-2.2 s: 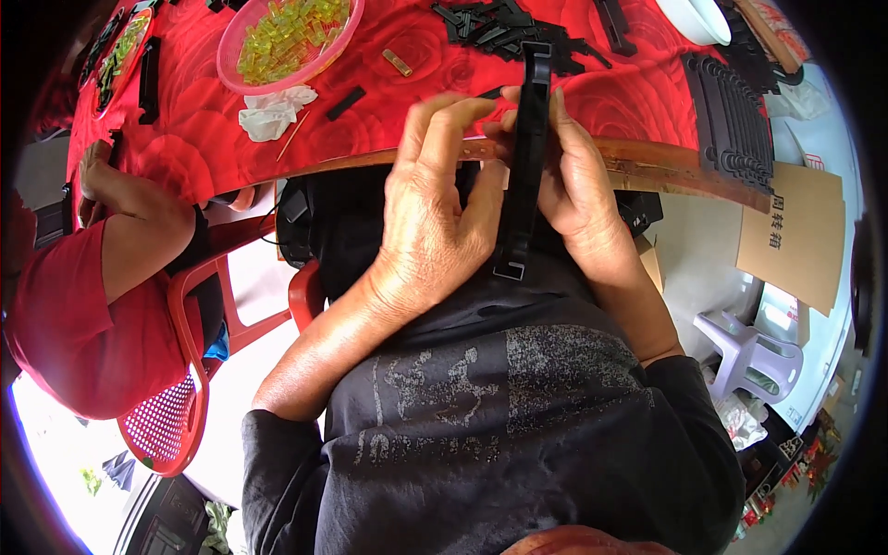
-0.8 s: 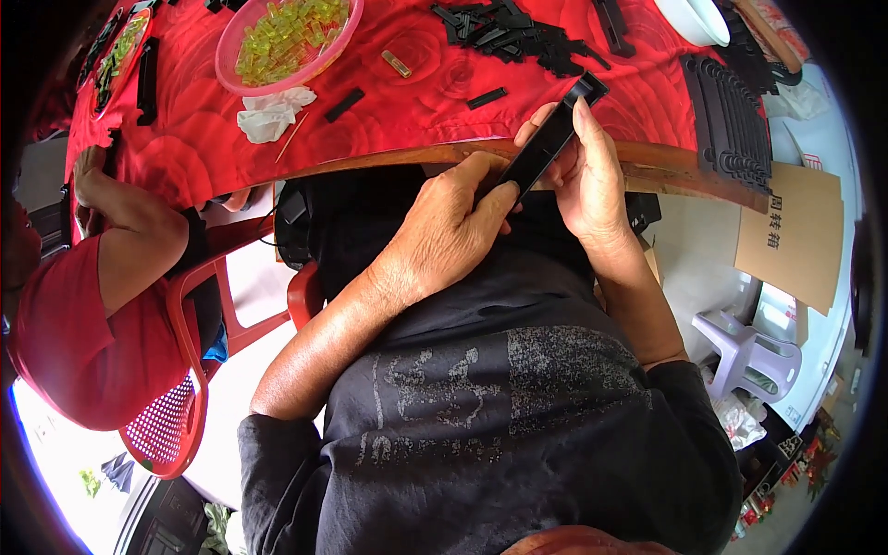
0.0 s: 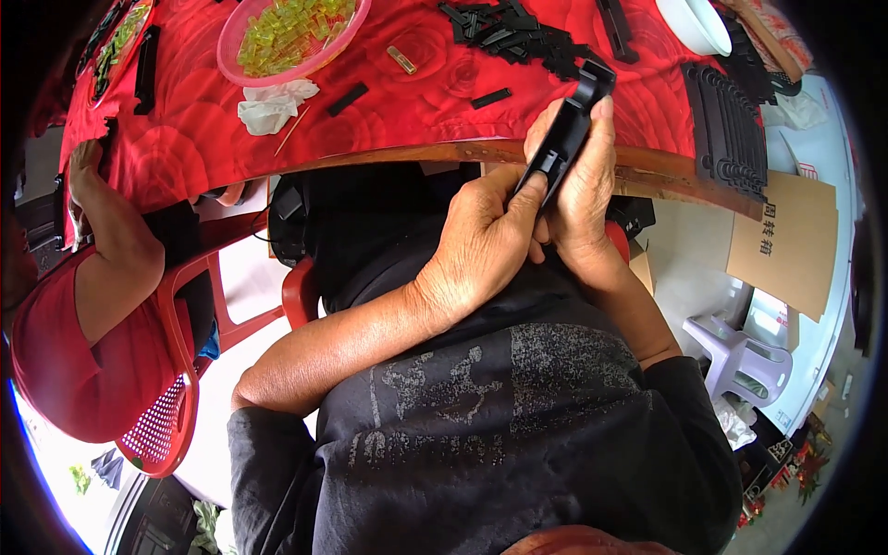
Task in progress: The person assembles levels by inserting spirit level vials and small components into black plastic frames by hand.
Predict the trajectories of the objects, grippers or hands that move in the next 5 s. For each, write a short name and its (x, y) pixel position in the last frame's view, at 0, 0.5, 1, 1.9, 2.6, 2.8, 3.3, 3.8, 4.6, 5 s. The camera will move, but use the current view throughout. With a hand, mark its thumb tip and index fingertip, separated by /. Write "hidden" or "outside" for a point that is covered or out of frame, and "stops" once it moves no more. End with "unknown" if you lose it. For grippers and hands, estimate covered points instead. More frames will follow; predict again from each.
black plastic level frame: (551, 160) (554, 164) (554, 168) (558, 183) (564, 172) (569, 175) (570, 176) (566, 175) (573, 162) (570, 161)
left hand: (538, 179)/(546, 204) (541, 177)/(555, 211) (541, 171)/(556, 218) (547, 192)/(560, 240) (549, 181)/(558, 232) (554, 198)/(557, 212) (548, 196)/(559, 213) (543, 197)/(560, 223) (550, 287)/(537, 163) (531, 258)/(555, 169)
right hand: (614, 102)/(553, 135) (616, 111)/(547, 149) (620, 118)/(541, 151) (632, 160)/(536, 170) (630, 134)/(545, 147) (640, 126)/(564, 146) (640, 124)/(569, 147) (629, 127)/(551, 152) (640, 110)/(562, 127) (631, 114)/(571, 135)

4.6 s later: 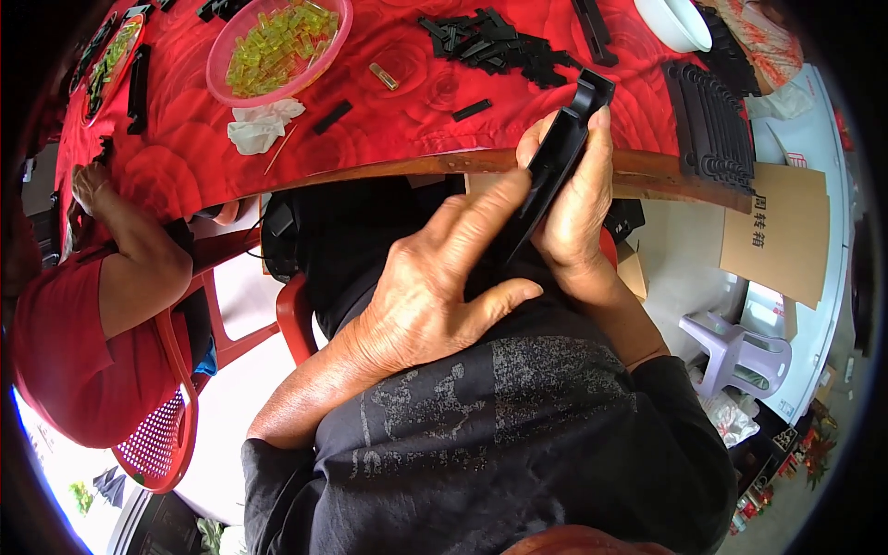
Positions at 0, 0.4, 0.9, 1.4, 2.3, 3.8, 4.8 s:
left hand: (533, 293)/(514, 173) (515, 265)/(534, 177) (514, 263)/(517, 214) (518, 262)/(516, 217) (513, 260)/(524, 185) (525, 254)/(538, 181) (526, 255)/(536, 190)
right hand: (614, 113)/(539, 135) (607, 117)/(549, 142) (602, 120)/(546, 151) (595, 116)/(543, 144) (590, 117)/(535, 133) (604, 121)/(549, 133) (605, 120)/(555, 140)

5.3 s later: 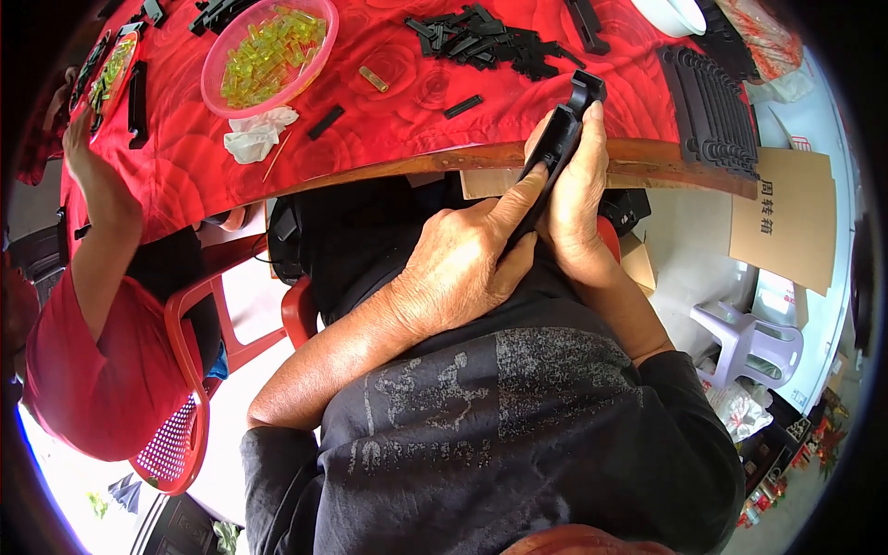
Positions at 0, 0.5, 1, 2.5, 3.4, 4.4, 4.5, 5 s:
left hand: (519, 248)/(534, 173) (528, 240)/(539, 163) (533, 246)/(543, 168) (531, 250)/(539, 179) (534, 251)/(532, 207) (525, 257)/(537, 175) stops
right hand: (604, 109)/(550, 124) (612, 107)/(546, 126) (601, 104)/(536, 131) (610, 105)/(550, 136) (608, 101)/(554, 135) (610, 109)/(549, 144) (609, 109)/(548, 145) (602, 100)/(542, 136)

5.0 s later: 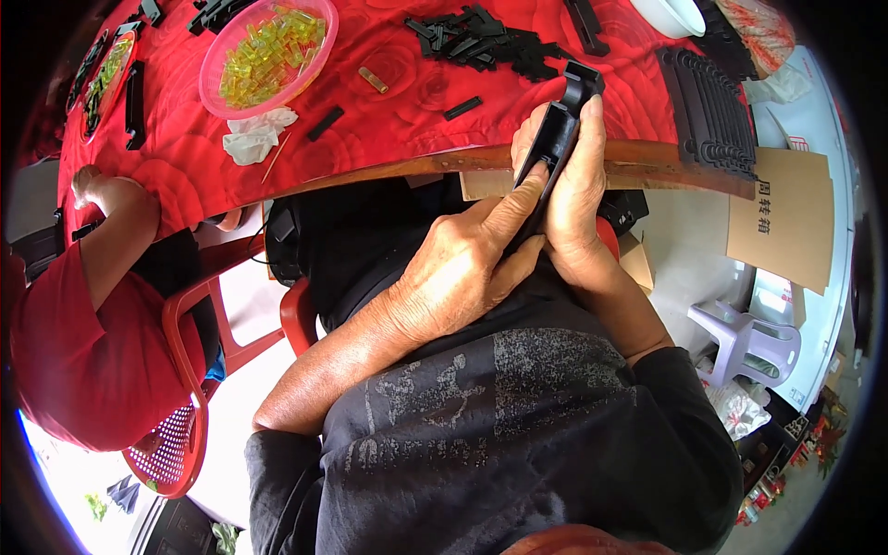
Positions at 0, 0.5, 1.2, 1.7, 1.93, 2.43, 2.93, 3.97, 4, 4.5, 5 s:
black plastic level frame: (545, 160) (542, 161) (522, 173) (520, 161) (544, 155) (535, 151) (528, 159) (711, 105) (719, 108) stops
left hand: (531, 251)/(538, 174) (516, 193)/(516, 181) (510, 183)/(521, 213) (510, 174)/(519, 190) (505, 189)/(496, 164) (488, 199)/(531, 141) (486, 208)/(525, 151) (486, 195)/(494, 158) (485, 194)/(494, 159) (488, 203)/(494, 169) (489, 210)/(495, 177)
right hand: (602, 101)/(542, 136) (618, 111)/(545, 138) (612, 127)/(491, 172) (600, 113)/(506, 161) (629, 109)/(524, 129) (601, 89)/(508, 104) (588, 94)/(498, 109) (708, 103)/(701, 97) (710, 98)/(709, 94) (713, 112)/(731, 109) (707, 107)/(722, 107)

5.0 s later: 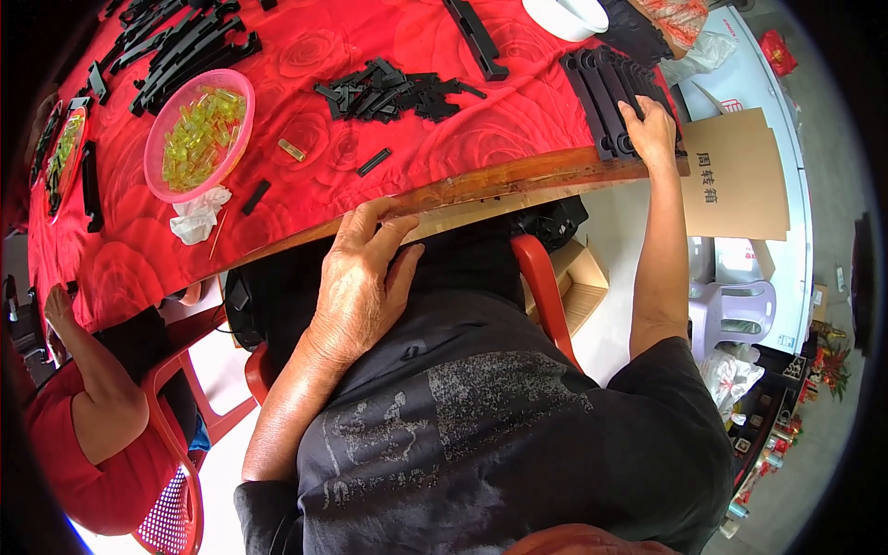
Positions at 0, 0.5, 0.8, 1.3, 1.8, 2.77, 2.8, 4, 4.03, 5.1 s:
black plastic level frame: (634, 100) (634, 102) (639, 103) (637, 102) (560, 98) (620, 84) (625, 84) hidden hidden hidden
right hand: (621, 101)/(638, 96) (619, 100)/(635, 97) (634, 89)/(639, 95) (621, 88)/(639, 87) (479, 58)/(494, 49) (600, 88)/(619, 79) (610, 86)/(629, 75) (550, 56)/(564, 50) (533, 55)/(550, 48) (501, 68)/(490, 68)

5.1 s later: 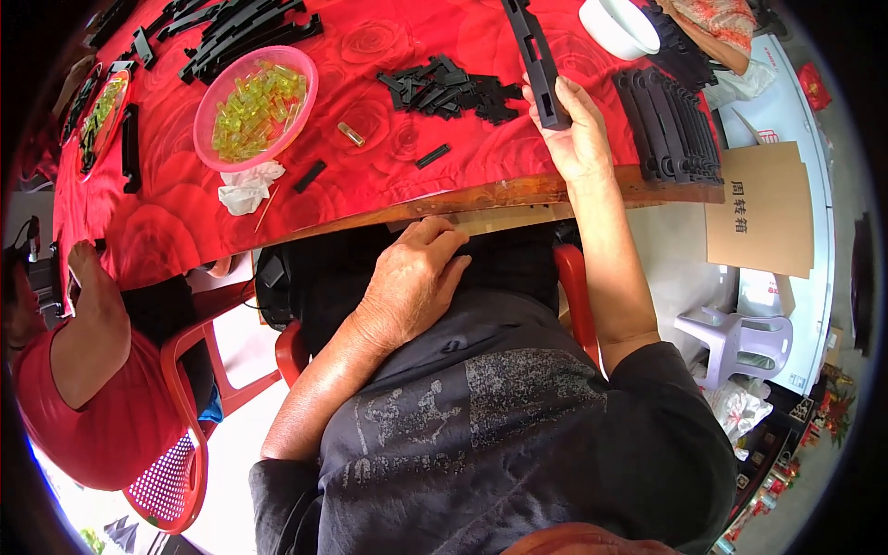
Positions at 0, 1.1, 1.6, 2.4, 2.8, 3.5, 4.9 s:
black plastic level frame: (536, 55) (482, 111) (454, 116) (456, 131) (446, 137) (444, 138) (451, 143)
left hand: (461, 263)/(462, 242) (416, 160)/(409, 156) (311, 101)/(307, 101) (288, 116)/(282, 108) (276, 113)/(270, 112) (423, 121)/(417, 114) (431, 146)/(439, 123)
right hand: (560, 80)/(549, 78) (516, 129)/(483, 116) (473, 136)/(453, 123) (481, 142)/(444, 128) (470, 143)/(437, 133) (468, 148)/(437, 143) (468, 151)/(450, 151)

